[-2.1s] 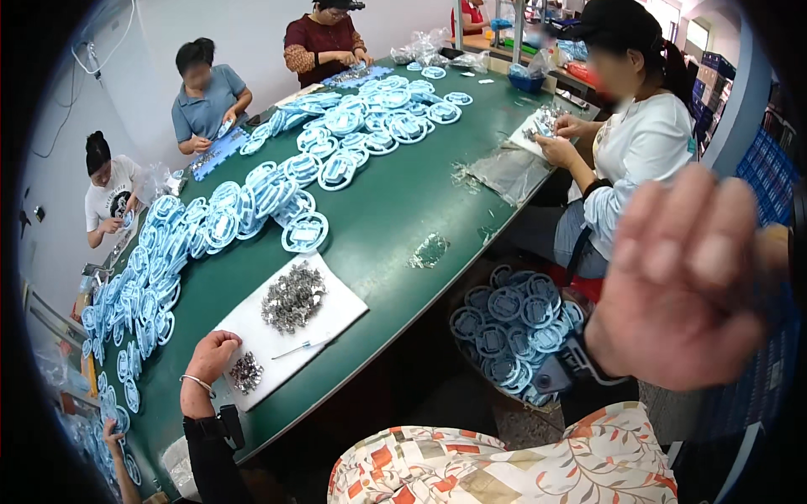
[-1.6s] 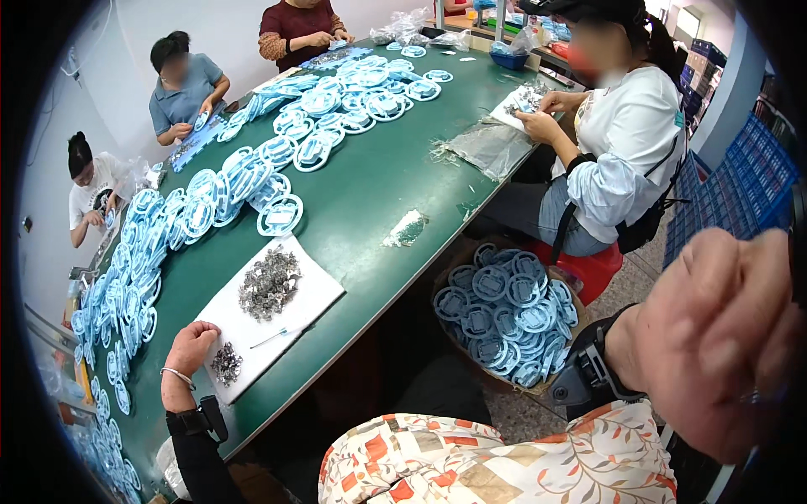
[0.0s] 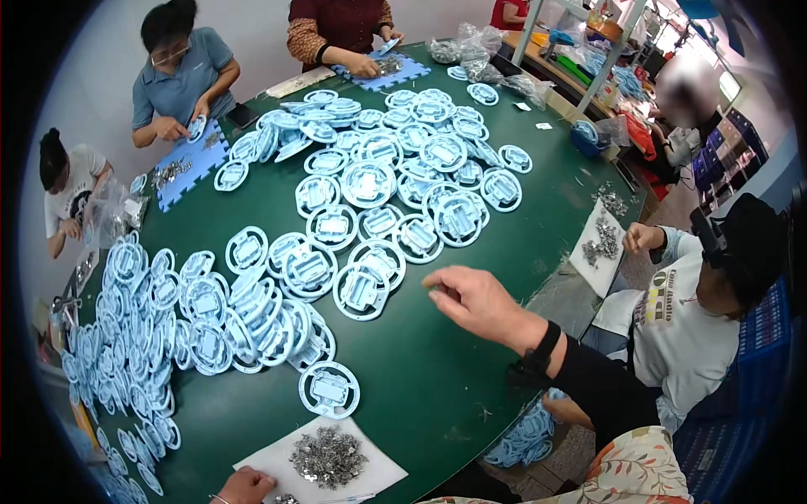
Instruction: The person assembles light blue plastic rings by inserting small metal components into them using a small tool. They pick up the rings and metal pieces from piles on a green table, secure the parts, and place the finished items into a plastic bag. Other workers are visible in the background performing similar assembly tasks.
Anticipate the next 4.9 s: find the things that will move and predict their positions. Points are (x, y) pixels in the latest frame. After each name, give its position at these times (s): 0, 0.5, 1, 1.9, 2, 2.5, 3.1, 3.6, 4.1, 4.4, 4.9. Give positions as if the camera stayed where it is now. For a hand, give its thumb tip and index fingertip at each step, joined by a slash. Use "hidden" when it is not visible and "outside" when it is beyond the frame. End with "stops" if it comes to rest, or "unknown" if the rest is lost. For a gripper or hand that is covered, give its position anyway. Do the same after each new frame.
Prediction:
left hand: (272, 482)/(268, 485) (276, 469)/(268, 479) (275, 468)/(268, 483) (283, 471)/(274, 486) (283, 473)/(274, 488) (280, 468)/(275, 480) (276, 469)/(264, 478) (281, 466)/(271, 478) (280, 469)/(273, 482) (279, 474)/(272, 487) (280, 477)/(273, 488)
right hand: (437, 294)/(433, 284) (496, 112)/(495, 112) (498, 88)/(497, 94) (502, 88)/(498, 93) (491, 92)/(490, 98) (467, 104)/(467, 111) (443, 160)/(441, 169) (503, 110)/(501, 113) (489, 83)/(487, 87) (482, 79)/(482, 84) (483, 84)/(482, 88)

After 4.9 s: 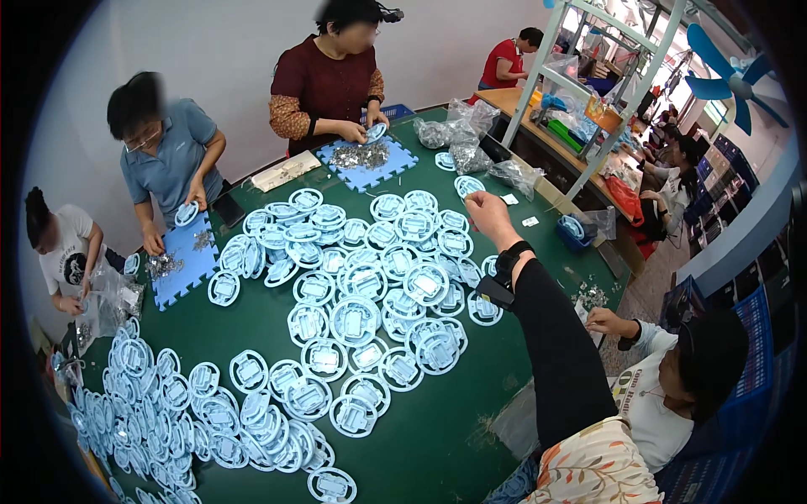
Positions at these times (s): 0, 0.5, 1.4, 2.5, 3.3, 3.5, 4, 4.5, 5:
clear plastic bag of metal parts: (469, 155) (469, 155) (469, 155) (469, 155) (469, 155) (384, 196) (396, 193) (362, 278) (324, 502)
right hand: (468, 202)/(467, 203) (460, 213)/(459, 217) (445, 266)/(443, 272) (461, 250)/(461, 252) (398, 179)/(412, 171) (388, 193)/(402, 177) (418, 180)/(416, 184) (412, 256)/(405, 261) outside

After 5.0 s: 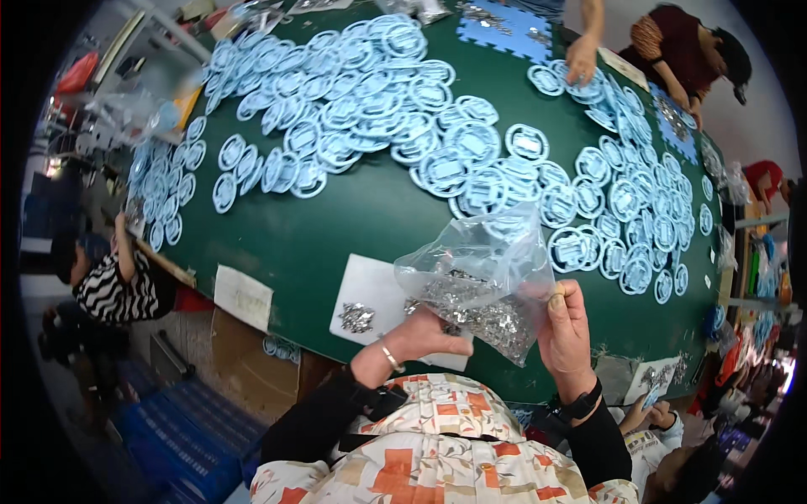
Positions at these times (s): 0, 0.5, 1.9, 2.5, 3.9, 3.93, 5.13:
clear plastic bag of metal parts: (480, 286) (377, 333) (345, 339) (333, 340) (326, 350) (325, 349) (306, 342)
left hand: (468, 345)/(460, 270) (411, 348)/(436, 311) (387, 315)/(424, 313) (378, 314)/(418, 310) (401, 321)/(426, 313) (401, 322)/(426, 313) (406, 318)/(431, 306)
right hand: (556, 295)/(549, 295) (465, 342)/(465, 346) (420, 324)/(421, 318) (415, 298)/(418, 300) (421, 290)/(425, 287) (421, 287)/(425, 285) (405, 277)/(414, 277)

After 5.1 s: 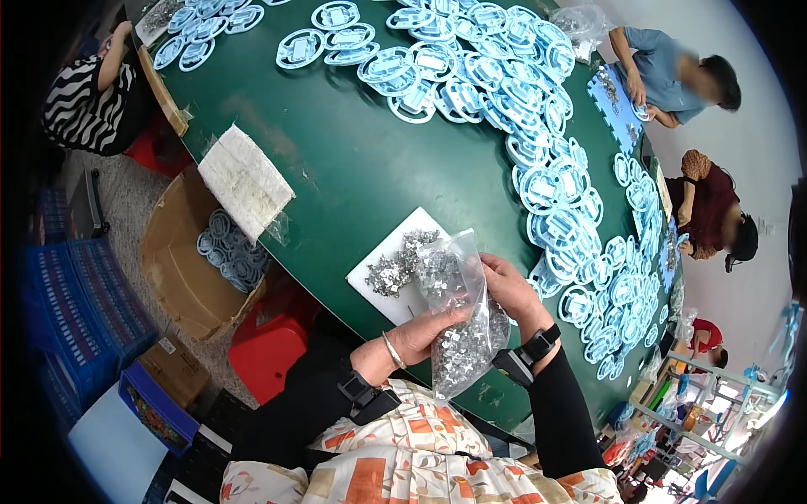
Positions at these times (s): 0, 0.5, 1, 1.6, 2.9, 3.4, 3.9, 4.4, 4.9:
clear plastic bag of metal parts: (462, 315) (462, 314) (467, 318) (465, 315) (472, 331) (489, 323) (529, 346) (588, 369) (672, 366)
left hand: (467, 307)/(481, 303) (469, 307)/(481, 302) (475, 314)/(485, 301) (472, 309)/(485, 306) (487, 333)/(494, 329) (496, 345)/(503, 316) (521, 353)/(534, 338) (538, 333)/(562, 297) (509, 255)/(504, 243)
right hand: (468, 262)/(460, 263) (472, 263)/(462, 263) (479, 264)/(469, 263) (481, 267)/(472, 263) (488, 284)/(478, 280) (587, 311)/(558, 281) (520, 385)/(582, 333) (618, 394)/(615, 393) (696, 378)/(693, 377)

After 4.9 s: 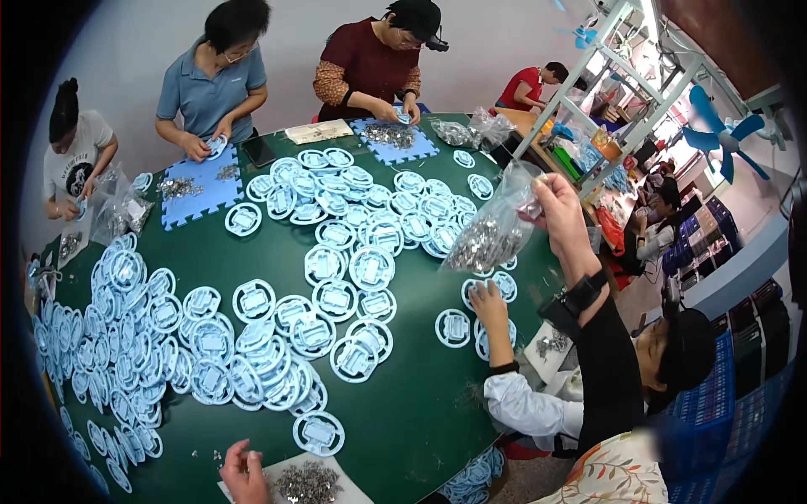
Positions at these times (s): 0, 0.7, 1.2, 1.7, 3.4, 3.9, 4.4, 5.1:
clear plastic bag of metal parts: (494, 227) (451, 166) (450, 168) (450, 168) hidden hidden hidden hidden
left hand: (252, 455)/(247, 447) outside (186, 498)/(180, 492) (195, 490)/(193, 486) outside/(204, 503) outside outside outside
right hand: (535, 181)/(533, 183) (463, 164)/(476, 156) (473, 191)/(474, 183) outside (395, 503)/(394, 503) outside outside outside

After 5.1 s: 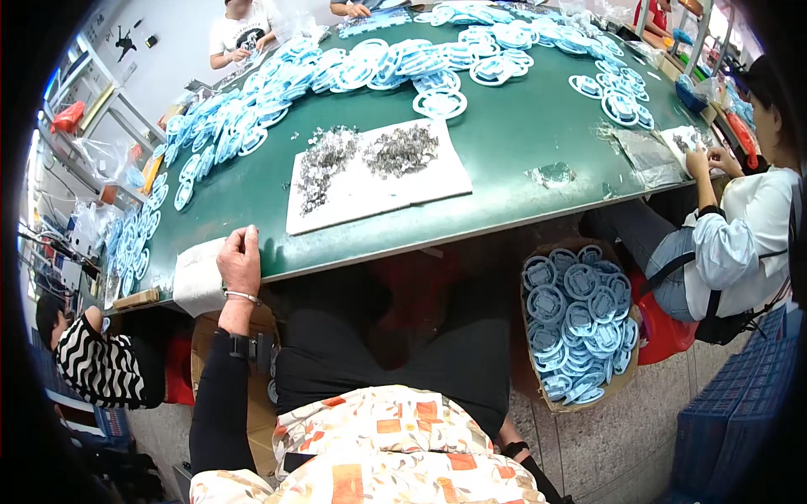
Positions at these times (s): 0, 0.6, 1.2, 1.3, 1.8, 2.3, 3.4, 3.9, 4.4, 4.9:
left hand: (251, 229)/(251, 234) (250, 265)/(251, 273) (261, 237)/(261, 242) (267, 206)/(265, 206) (310, 145)/(316, 139) (314, 159)/(322, 135) (305, 144)/(313, 135) (321, 155)/(325, 148) (312, 150)/(315, 147) (308, 158)/(316, 147)
right hand: (490, 405)/(481, 405) (490, 331)/(493, 339) (513, 348)/(516, 355) (531, 352)/(533, 359) (500, 206)/(503, 210) (377, 129)/(357, 116) (348, 125)/(344, 123) (342, 144)/(333, 134) (328, 142)/(325, 139) (353, 136)/(346, 134)

